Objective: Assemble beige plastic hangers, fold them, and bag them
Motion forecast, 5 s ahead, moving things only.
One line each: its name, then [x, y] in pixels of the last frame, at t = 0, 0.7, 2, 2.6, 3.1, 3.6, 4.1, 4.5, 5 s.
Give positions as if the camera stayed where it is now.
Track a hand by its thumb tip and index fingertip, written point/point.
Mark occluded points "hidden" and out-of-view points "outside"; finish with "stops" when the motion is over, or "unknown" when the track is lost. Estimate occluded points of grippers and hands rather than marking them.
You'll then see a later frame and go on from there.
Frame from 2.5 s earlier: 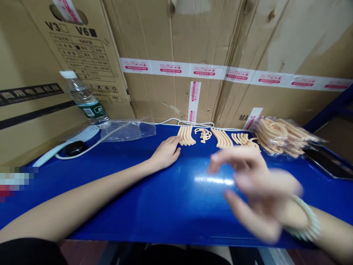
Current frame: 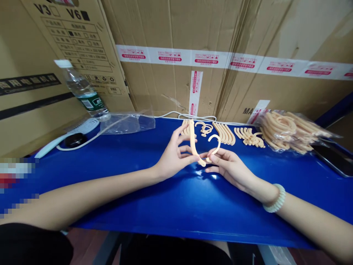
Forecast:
beige plastic hanger hook: [217, 141] [213, 142] [204, 139] [204, 138] [205, 140] [196, 148] [200, 149] [206, 146] [211, 143]
beige plastic hanger arm: [192, 144] [186, 155] [186, 144] [185, 142] [184, 142] [187, 145] [190, 148] [191, 146] [188, 144]
beige plastic hanger arm: [219, 132] [219, 132] [217, 131] [222, 134] [217, 134] [221, 144] [219, 148] stops
left hand: [200, 157]/[191, 132] [199, 162]/[195, 163] [201, 161]/[193, 148] [200, 161]/[194, 147] [201, 161]/[193, 147] [202, 166]/[195, 151] [201, 169]/[196, 156] [203, 169]/[197, 160] [203, 165]/[196, 156]
right hand: [209, 156]/[208, 157] [208, 157]/[209, 158] [220, 141]/[216, 135] [227, 133]/[222, 133] [220, 145]/[223, 143] [208, 158]/[207, 155] [206, 165]/[205, 164] [204, 167]/[205, 165] [203, 163]/[204, 161]

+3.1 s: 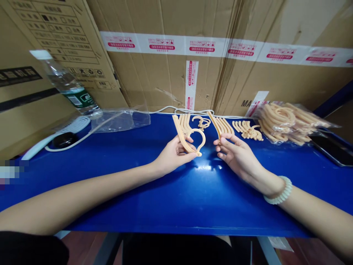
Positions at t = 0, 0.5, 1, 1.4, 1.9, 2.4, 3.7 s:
beige plastic hanger hook: [202, 135] [193, 143] [197, 144] [203, 140] [210, 138] [203, 120] [208, 133]
beige plastic hanger arm: [181, 137] [183, 141] [187, 143] [188, 142] [185, 139] [176, 136] [189, 146]
beige plastic hanger arm: [216, 127] [219, 137] [218, 142] [216, 142] [217, 140] [222, 143] [227, 148]
left hand: [199, 157]/[191, 142] [200, 161]/[192, 146] [200, 164]/[194, 151] [201, 164]/[195, 155] [201, 160]/[194, 152] [190, 142]/[183, 138] [181, 144]/[181, 147]
right hand: [219, 139]/[221, 137] [206, 153]/[205, 150] [204, 161]/[203, 159] [202, 163]/[203, 160] [201, 158]/[202, 156] [227, 146]/[226, 143] [235, 147]/[233, 149]

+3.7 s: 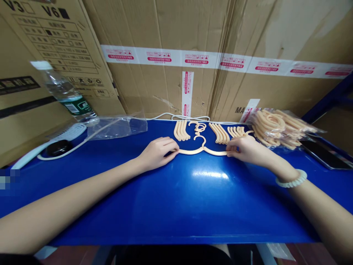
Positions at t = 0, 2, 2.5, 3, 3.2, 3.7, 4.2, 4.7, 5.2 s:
beige plastic hanger hook: hidden hidden hidden hidden hidden [193, 123] [194, 120] [206, 153] [203, 156]
beige plastic hanger arm: [176, 130] [176, 130] [176, 130] [176, 130] [176, 130] [176, 130] [170, 133] [171, 129] [192, 146]
left hand: [177, 150]/[177, 153] [177, 150]/[178, 152] [177, 149]/[177, 152] [172, 140]/[178, 142] [167, 136]/[179, 136] [171, 139]/[180, 137] [173, 139]/[179, 138] [176, 139]/[180, 139] [196, 164]/[201, 167]

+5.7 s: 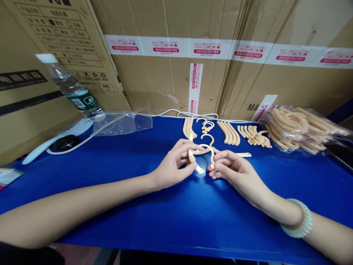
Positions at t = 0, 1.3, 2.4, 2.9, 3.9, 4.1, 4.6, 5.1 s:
beige plastic hanger hook: [209, 149] [229, 147] [219, 149] [220, 151] [227, 159] [224, 154] [221, 147] [209, 140]
beige plastic hanger arm: [192, 159] [189, 154] [187, 170] [189, 171] [187, 157] [189, 154] [181, 146] [175, 147]
left hand: [197, 163]/[205, 151] [203, 168]/[200, 142] [201, 172]/[194, 178] [203, 174]/[196, 179] [202, 170]/[194, 167] [205, 170]/[197, 163] [204, 164]/[199, 159] [200, 162]/[198, 155]
right hand: [215, 164]/[214, 160] [215, 165]/[212, 165] [210, 168]/[213, 167] [209, 172]/[215, 170] [207, 172]/[214, 174] [207, 173]/[215, 172] [226, 148]/[223, 141] [227, 142]/[223, 145]

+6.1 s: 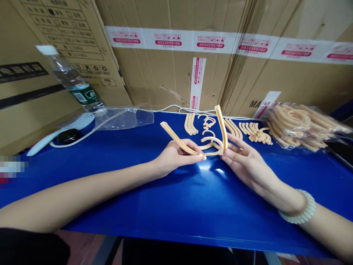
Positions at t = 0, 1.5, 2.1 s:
beige plastic hanger hook: [218, 143] [198, 153] [201, 123]
beige plastic hanger arm: [180, 144] [187, 148] [175, 133]
beige plastic hanger arm: [223, 132] [227, 150] [224, 151]
left hand: [205, 160]/[199, 154] [206, 170]/[206, 165] [197, 147]/[191, 144]
right hand: [224, 151]/[224, 135] [212, 167]/[212, 160] [231, 155]/[233, 149]

